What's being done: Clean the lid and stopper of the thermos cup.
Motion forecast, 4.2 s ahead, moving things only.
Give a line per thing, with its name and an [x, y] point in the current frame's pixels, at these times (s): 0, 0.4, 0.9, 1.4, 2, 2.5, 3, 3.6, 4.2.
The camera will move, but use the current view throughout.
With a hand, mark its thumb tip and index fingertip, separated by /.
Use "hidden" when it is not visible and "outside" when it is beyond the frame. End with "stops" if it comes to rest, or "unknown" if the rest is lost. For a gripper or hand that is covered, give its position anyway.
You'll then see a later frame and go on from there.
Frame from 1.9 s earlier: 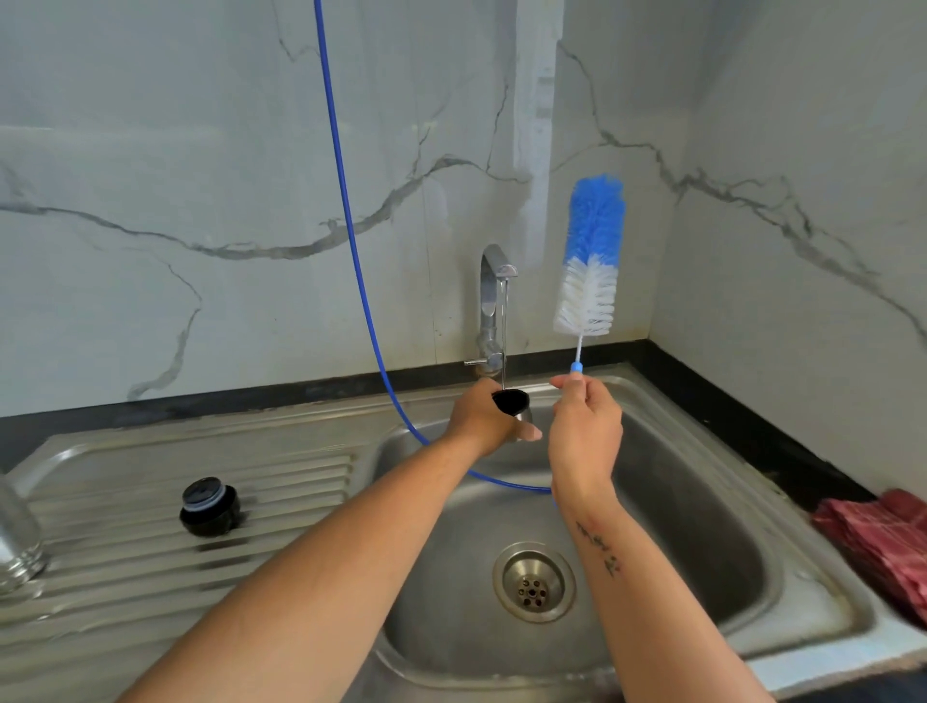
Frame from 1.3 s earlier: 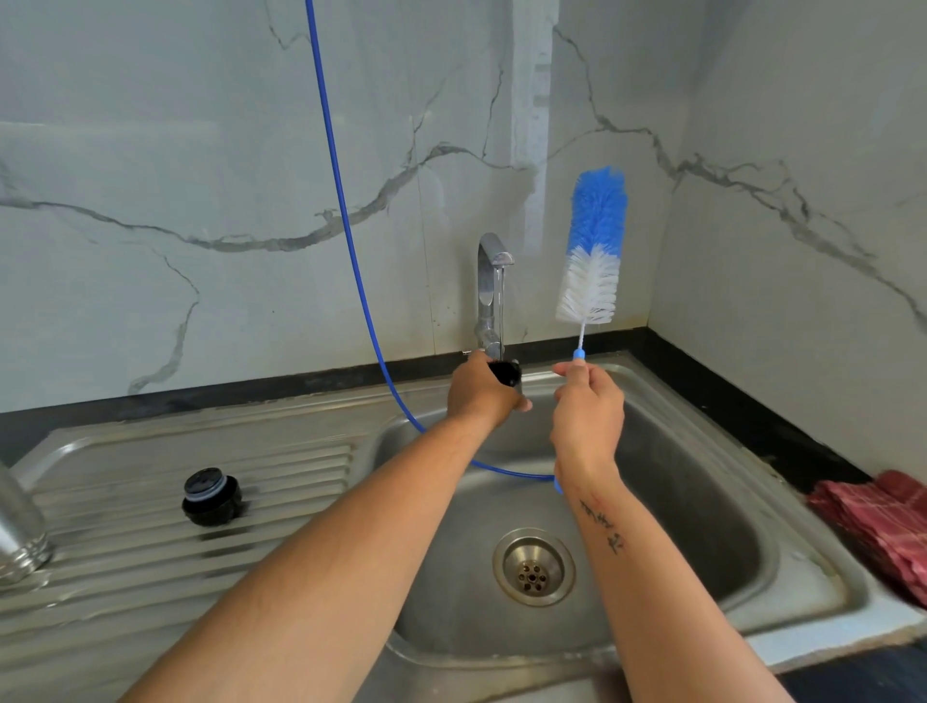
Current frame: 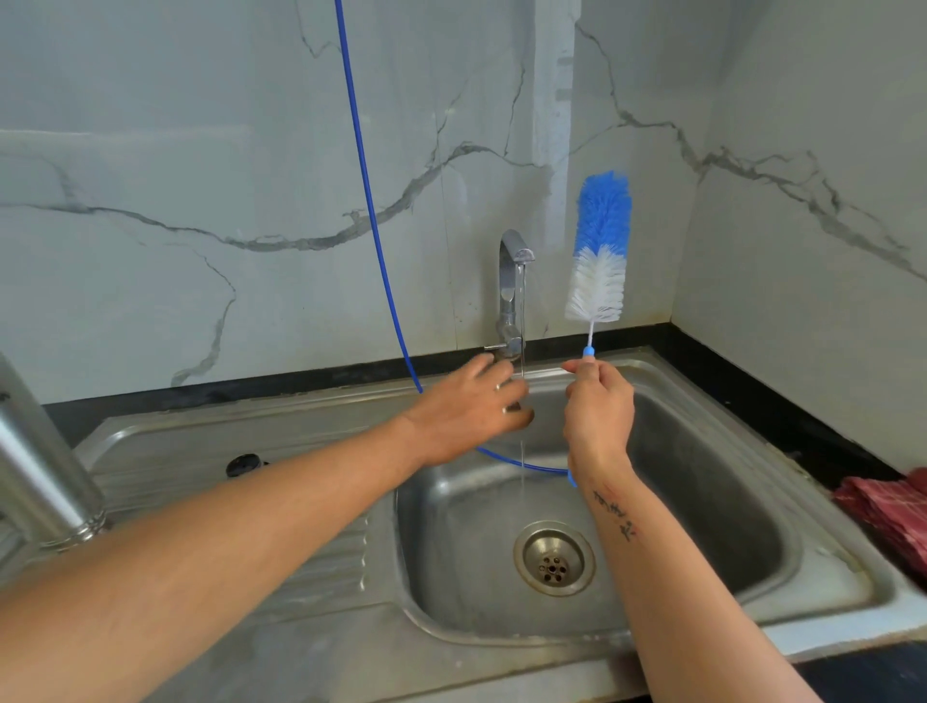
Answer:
blue and white bottle brush: [595, 294] [593, 295] [587, 295] [581, 295] [569, 302] [568, 303] [565, 302] [587, 305] [601, 298]
steel cup lid with black interior: [510, 396] [501, 379] [504, 387] [416, 396] [186, 443] [202, 456] [198, 463] stops
black thermos stopper: [246, 465] [246, 465] [246, 465] [246, 465] [246, 465] [246, 465] [257, 474] [421, 400] [526, 374]
left hand: [485, 397]/[514, 406] [476, 382]/[511, 383] [481, 399]/[519, 398] [437, 433]/[413, 368] [222, 464]/[179, 445] [224, 482]/[188, 447] [280, 488]/[259, 436] [442, 428]/[429, 388] [547, 390]/[527, 359]
right hand: [592, 364]/[566, 362] [590, 363]/[564, 363] [585, 363]/[558, 364] [581, 361]/[552, 364] [573, 369]/[547, 370] [573, 370]/[547, 371] [570, 369]/[542, 375] [582, 368]/[552, 369] [593, 365]/[564, 363]

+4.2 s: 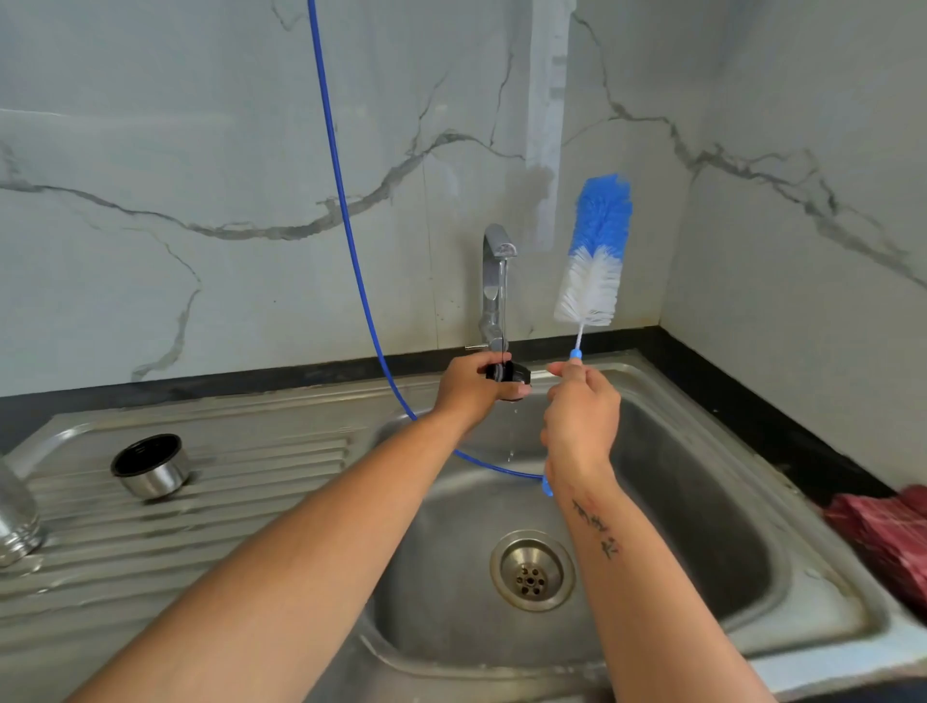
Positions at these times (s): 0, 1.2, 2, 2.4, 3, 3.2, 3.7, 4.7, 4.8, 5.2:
blue and white bottle brush: [587, 297] [558, 269] [422, 311] [438, 313] [346, 373] [331, 401] [325, 367] [326, 403] [327, 396] [335, 386]
black thermos stopper: [507, 377] [466, 417] [287, 411] [286, 404] [288, 390] [250, 394] [303, 401] [262, 400] [274, 406] [273, 404]
left hand: [528, 394]/[508, 361] [483, 402]/[478, 405] [297, 382]/[303, 392] [286, 373]/[302, 380] [304, 363]/[315, 354] [272, 366]/[281, 358] [300, 366]/[321, 355] [283, 372]/[290, 361] [286, 374]/[292, 361] [290, 370]/[299, 364]
right hand: [576, 368]/[545, 366] [560, 351]/[530, 357] [455, 393]/[436, 415] [472, 387]/[454, 406] [410, 427]/[391, 427] [396, 442]/[394, 458] [390, 419]/[376, 436] [388, 447]/[395, 484] [387, 443]/[396, 477] [396, 431]/[410, 448]

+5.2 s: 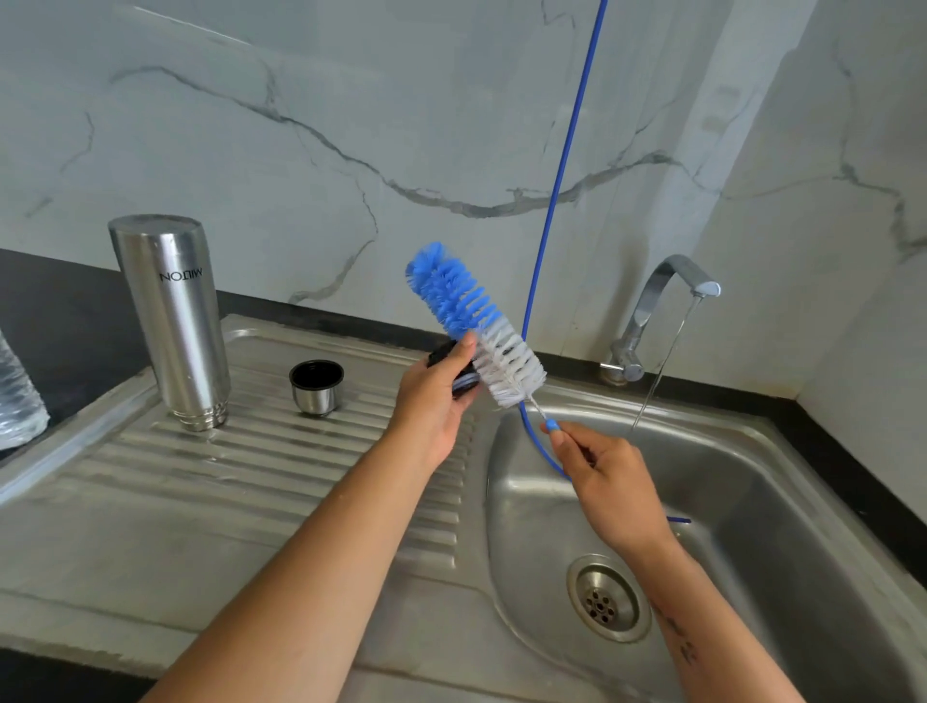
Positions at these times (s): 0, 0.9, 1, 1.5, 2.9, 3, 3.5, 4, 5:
blue and white bottle brush: [508, 368] [507, 370] [511, 361] [515, 358] [494, 389] [504, 360] [525, 359] [530, 361] [502, 371]
black thermos stopper: [455, 368] [467, 372] [469, 369] [481, 378] [426, 354] [465, 374] [474, 368] [466, 374] [468, 378]
left hand: [475, 342]/[480, 338] [478, 345]/[490, 336] [490, 347]/[500, 339] [482, 346]/[496, 343] [462, 347]/[458, 344] [484, 361]/[480, 355] [491, 349]/[483, 353] [487, 357]/[471, 363] [485, 361]/[477, 361]
right hand: [560, 429]/[559, 447] [552, 428]/[555, 457] [556, 419]/[559, 439] [557, 426]/[555, 440] [542, 439]/[542, 472] [545, 427]/[539, 456] [573, 418]/[569, 437] [573, 425]/[557, 438] [545, 433]/[525, 443]

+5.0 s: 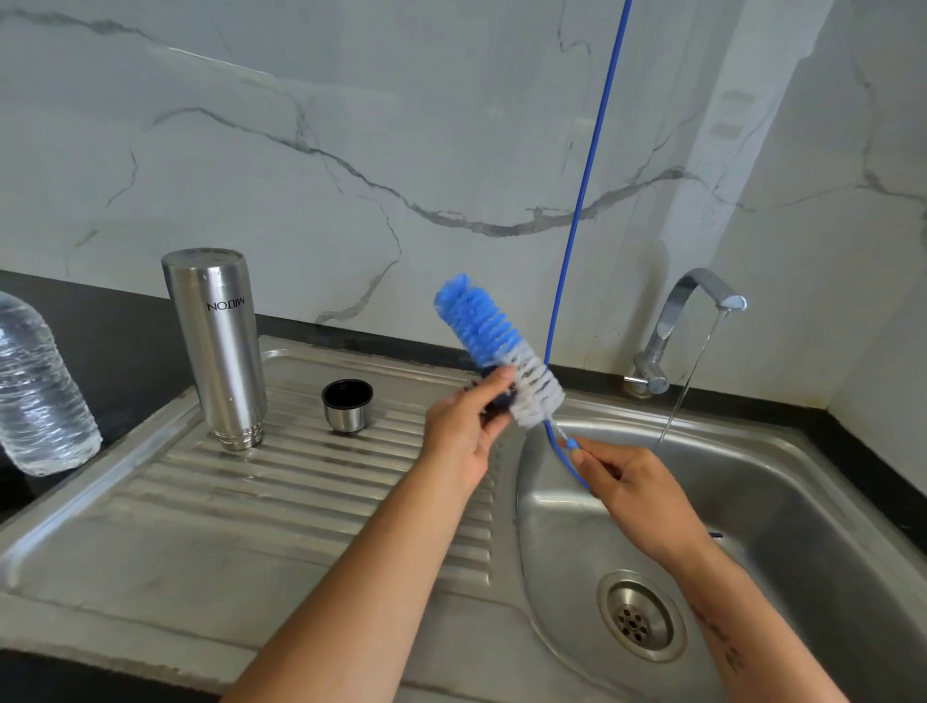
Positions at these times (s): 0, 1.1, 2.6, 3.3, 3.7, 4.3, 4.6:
blue and white bottle brush: [530, 388] [548, 381] [553, 378] [454, 358] [383, 357] [381, 367] [382, 365]
black thermos stopper: [497, 396] [492, 379] [411, 415] stops
left hand: [513, 379]/[505, 379] [514, 375]/[497, 365] [451, 441]/[460, 391] [541, 598]/[540, 567] [540, 596]/[537, 573] stops
right hand: [575, 449]/[555, 459] [596, 440]/[587, 457] [592, 441]/[579, 454] [508, 401]/[512, 407] [433, 369]/[437, 370] [434, 374]/[438, 369] [476, 360]/[475, 366]

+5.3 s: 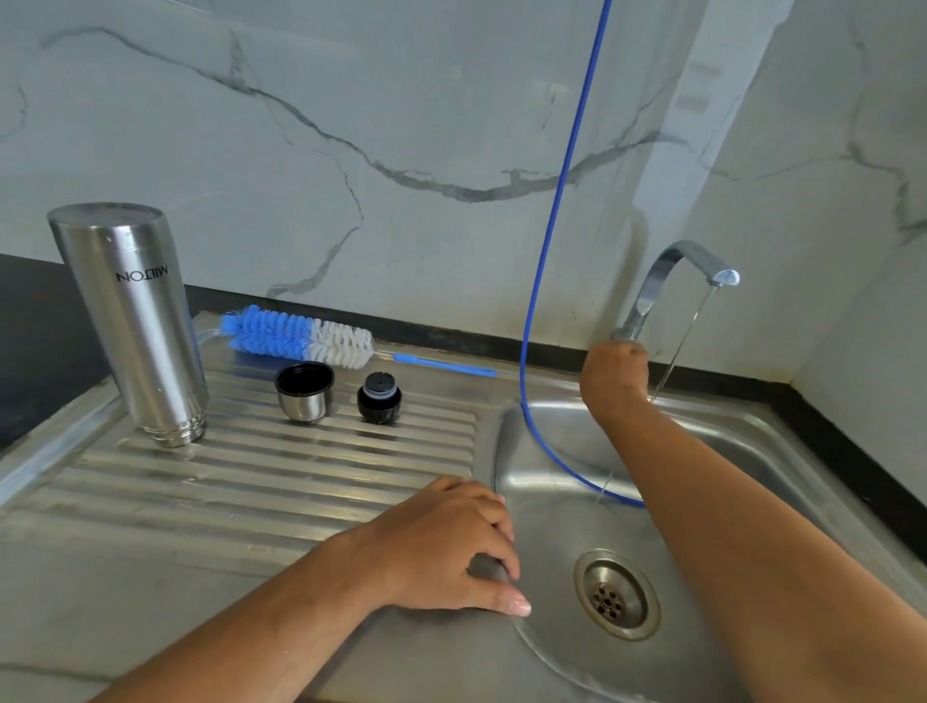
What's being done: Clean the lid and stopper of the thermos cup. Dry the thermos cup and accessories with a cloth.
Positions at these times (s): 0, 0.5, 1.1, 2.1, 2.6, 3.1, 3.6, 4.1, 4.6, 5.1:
steel thermos bottle: [135, 322] [135, 322] [135, 322] [135, 322] [135, 322] [142, 333] [307, 325] [573, 463] [514, 544] [517, 519]
chrome tap handle: [623, 355] [627, 349] [638, 341] [631, 354] stops
left hand: [529, 604]/[523, 568] [528, 603]/[522, 568] [529, 602]/[522, 568] [526, 607]/[512, 567] [223, 269]/[203, 221] [197, 253]/[116, 222] [392, 334]/[276, 134] [527, 654]/[477, 474] [547, 686]/[512, 549] [548, 683]/[507, 580]
right hand: [607, 372]/[622, 357] [620, 358]/[630, 343] [625, 350]/[634, 337] [546, 435]/[533, 443] [418, 441]/[414, 465] [406, 452]/[403, 481] [440, 416]/[334, 492] [639, 399]/[629, 399] [477, 570]/[577, 453] [876, 541]/[864, 545]

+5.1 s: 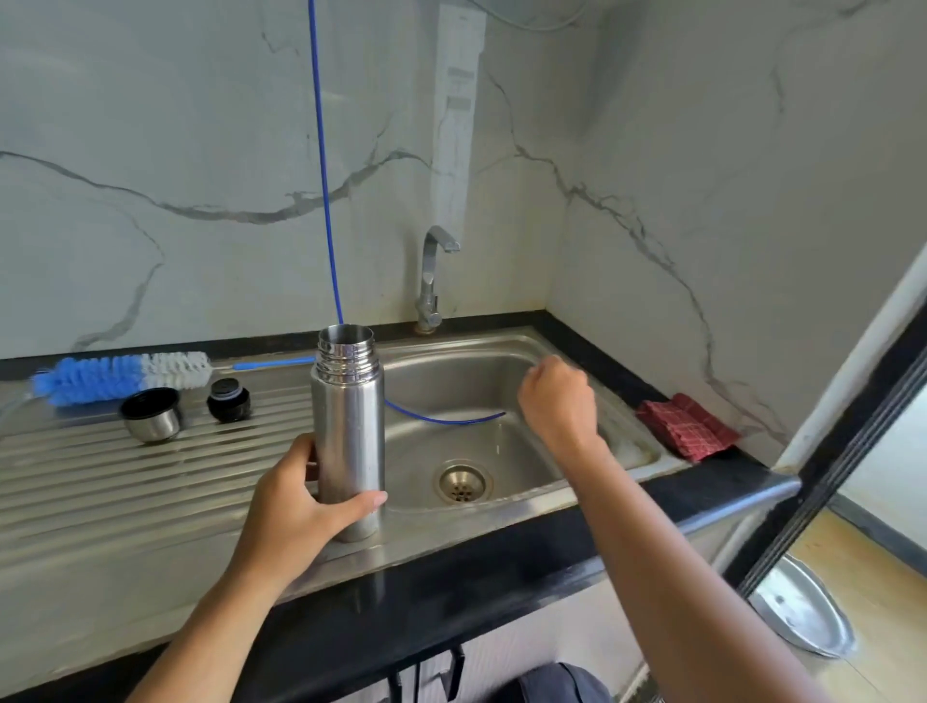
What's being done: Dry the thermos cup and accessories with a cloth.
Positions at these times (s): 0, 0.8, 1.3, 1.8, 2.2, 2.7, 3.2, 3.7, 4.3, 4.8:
steel thermos bottle: [349, 432] [364, 433] [365, 392] [374, 374] [349, 367] [365, 383] [315, 350] [374, 372] [400, 355] [391, 346]
red checked cloth: [688, 426] [712, 426] [633, 374] [467, 351] [330, 328] [314, 265] [292, 353] [363, 320] [421, 312] [301, 334]
left hand: [384, 506]/[345, 462] [395, 499]/[357, 453] [400, 451]/[372, 400] [391, 415]/[375, 379] [326, 367]/[364, 364] [343, 369]/[362, 347] [313, 351]/[332, 355] [395, 416]/[374, 358] [398, 430]/[367, 386] [352, 402]/[338, 397]
right hand: [538, 370]/[542, 377] [663, 423]/[660, 426] [637, 363]/[632, 381] [483, 354]/[481, 345] [337, 397]/[371, 335] [345, 310]/[356, 267] [338, 402]/[365, 352] [420, 290]/[378, 309] [414, 311]/[471, 294] [323, 399]/[313, 368]

